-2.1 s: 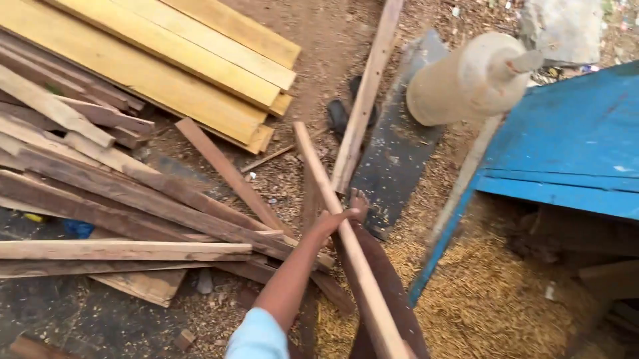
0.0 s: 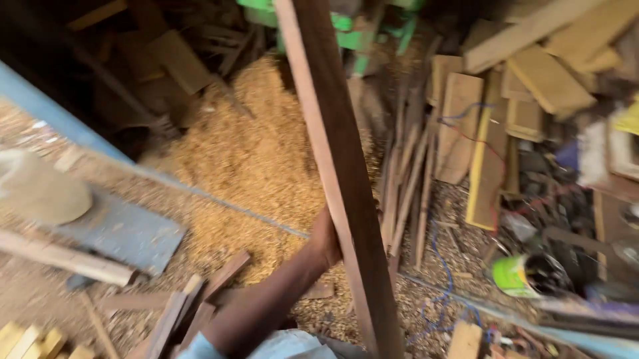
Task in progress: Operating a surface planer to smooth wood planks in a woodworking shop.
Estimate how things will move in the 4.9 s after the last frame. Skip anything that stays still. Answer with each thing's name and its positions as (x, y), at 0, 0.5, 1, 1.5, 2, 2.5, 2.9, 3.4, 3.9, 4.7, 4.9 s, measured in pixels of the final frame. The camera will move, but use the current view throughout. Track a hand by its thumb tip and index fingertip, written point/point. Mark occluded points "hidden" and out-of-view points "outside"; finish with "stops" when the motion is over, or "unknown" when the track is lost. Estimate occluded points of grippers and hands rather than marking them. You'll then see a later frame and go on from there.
long dark brown wooden plank: (342, 175) (265, 52) outside outside outside outside stops
left hand: (338, 195)/(366, 203) (336, 114)/(360, 129) (338, 90)/(338, 94) (254, 5)/outside outside/(204, 9) (223, 4)/(206, 8) (230, 1)/(212, 6) (228, 5)/(212, 9) (224, 3)/(209, 8) (230, 4)/(215, 7) (230, 7)/(215, 9)

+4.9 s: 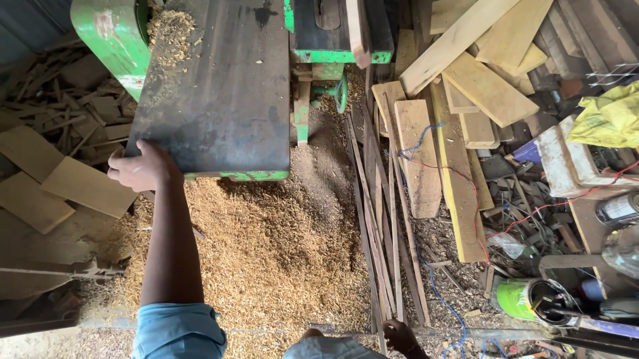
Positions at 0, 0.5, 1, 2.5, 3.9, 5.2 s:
left hand: (139, 145)/(119, 156) (141, 145)/(123, 155) (140, 143)/(123, 153) (143, 138)/(125, 149) (140, 136)/(124, 146) (142, 134)/(124, 142)
right hand: (381, 322)/(380, 326) (382, 325)/(380, 327) (383, 333)/(381, 336) (379, 326)/(377, 332) (380, 318)/(379, 321) (382, 311)/(383, 313)

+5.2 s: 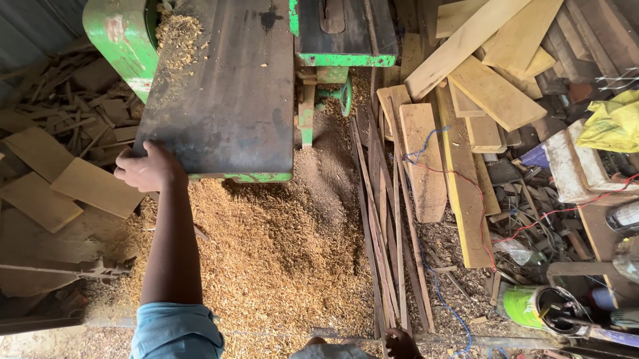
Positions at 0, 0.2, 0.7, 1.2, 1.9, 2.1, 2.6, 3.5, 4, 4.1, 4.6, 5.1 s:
right hand: (383, 331)/(384, 333) (384, 330)/(384, 332) (385, 331)/(385, 332) (385, 328)/(384, 329) (384, 328)/(382, 327) (383, 328)/(382, 328) (382, 330)/(381, 331) (381, 322)/(381, 323) (384, 318)/(384, 318) (384, 317)/(385, 318) (386, 316)/(386, 317) (388, 311)/(388, 311)

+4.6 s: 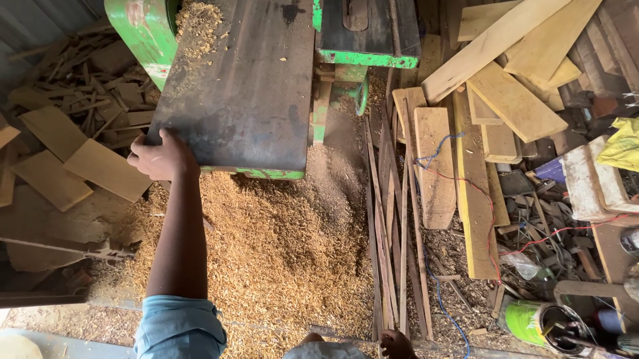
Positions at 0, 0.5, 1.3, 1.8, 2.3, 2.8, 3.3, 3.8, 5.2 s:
left hand: (162, 133)/(143, 141) (160, 133)/(141, 141) (153, 140)/(134, 149) (148, 143)/(128, 154) (146, 149)/(126, 159) (145, 152)/(125, 162) (149, 150)/(127, 160) (152, 151)/(131, 161) (151, 165)/(131, 174)
right hand: (380, 332)/(380, 333) (382, 326)/(382, 327) (383, 325)/(381, 328) (383, 321)/(381, 320) (385, 321)/(384, 319) (386, 319)/(385, 319) (387, 324)/(385, 320) (383, 312)/(381, 309) (314, 40)/(343, 19)

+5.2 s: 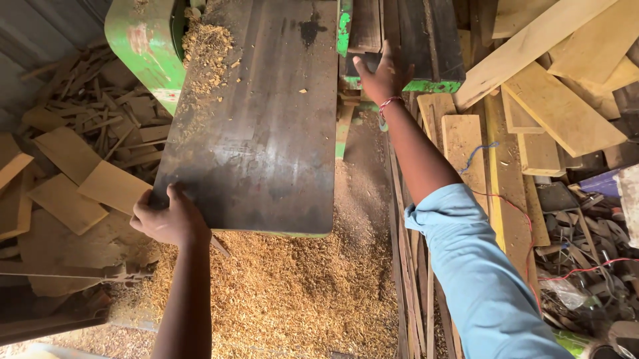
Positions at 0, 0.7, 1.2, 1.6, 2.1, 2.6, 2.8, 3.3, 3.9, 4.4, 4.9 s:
long dark brown wooden plank: (365, 25) (369, 29) (367, 34) (367, 39) (365, 45) (363, 51) (368, 54) (371, 63) (369, 78) (374, 79) (373, 93)
left hand: (172, 187)/(152, 194) (173, 191)/(154, 197) (172, 190)/(154, 196) (173, 190)/(156, 197) (172, 190)/(154, 195) (171, 194)/(154, 196) (175, 194)/(156, 197) (176, 197)/(158, 201) (175, 198)/(157, 203) stops
right hand: (354, 58)/(390, 35) (355, 66)/(378, 47) (357, 75)/(378, 57) (347, 90)/(378, 64) (343, 105)/(376, 77) (381, 69)/(406, 64) (374, 68)/(384, 68) (369, 78)/(359, 83) (367, 94)/(377, 85) (370, 103)/(378, 90) (370, 112)/(361, 110)

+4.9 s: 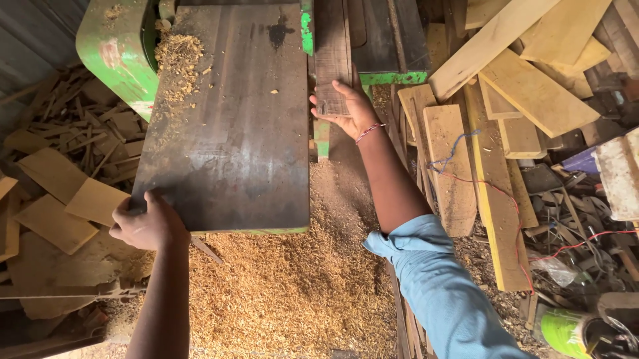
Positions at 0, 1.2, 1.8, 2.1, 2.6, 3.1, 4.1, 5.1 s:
long dark brown wooden plank: (333, 58) (332, 83) (324, 89) (318, 87) (311, 88) (300, 89) (295, 100) (287, 113)
left hand: (149, 196)/(133, 203) (147, 191)/(129, 200) (139, 192)/(122, 201) (133, 187)/(115, 196) (128, 183)/(112, 192) (115, 175)/(98, 184) (107, 165)/(90, 175) (101, 154)/(79, 167)
right hand: (335, 79)/(326, 79) (332, 119)/(326, 110) (326, 132)/(322, 121) (321, 133)/(318, 121) (315, 140)/(308, 130) (308, 144)/(296, 135) (303, 162)/(307, 132) (302, 182)/(309, 144)

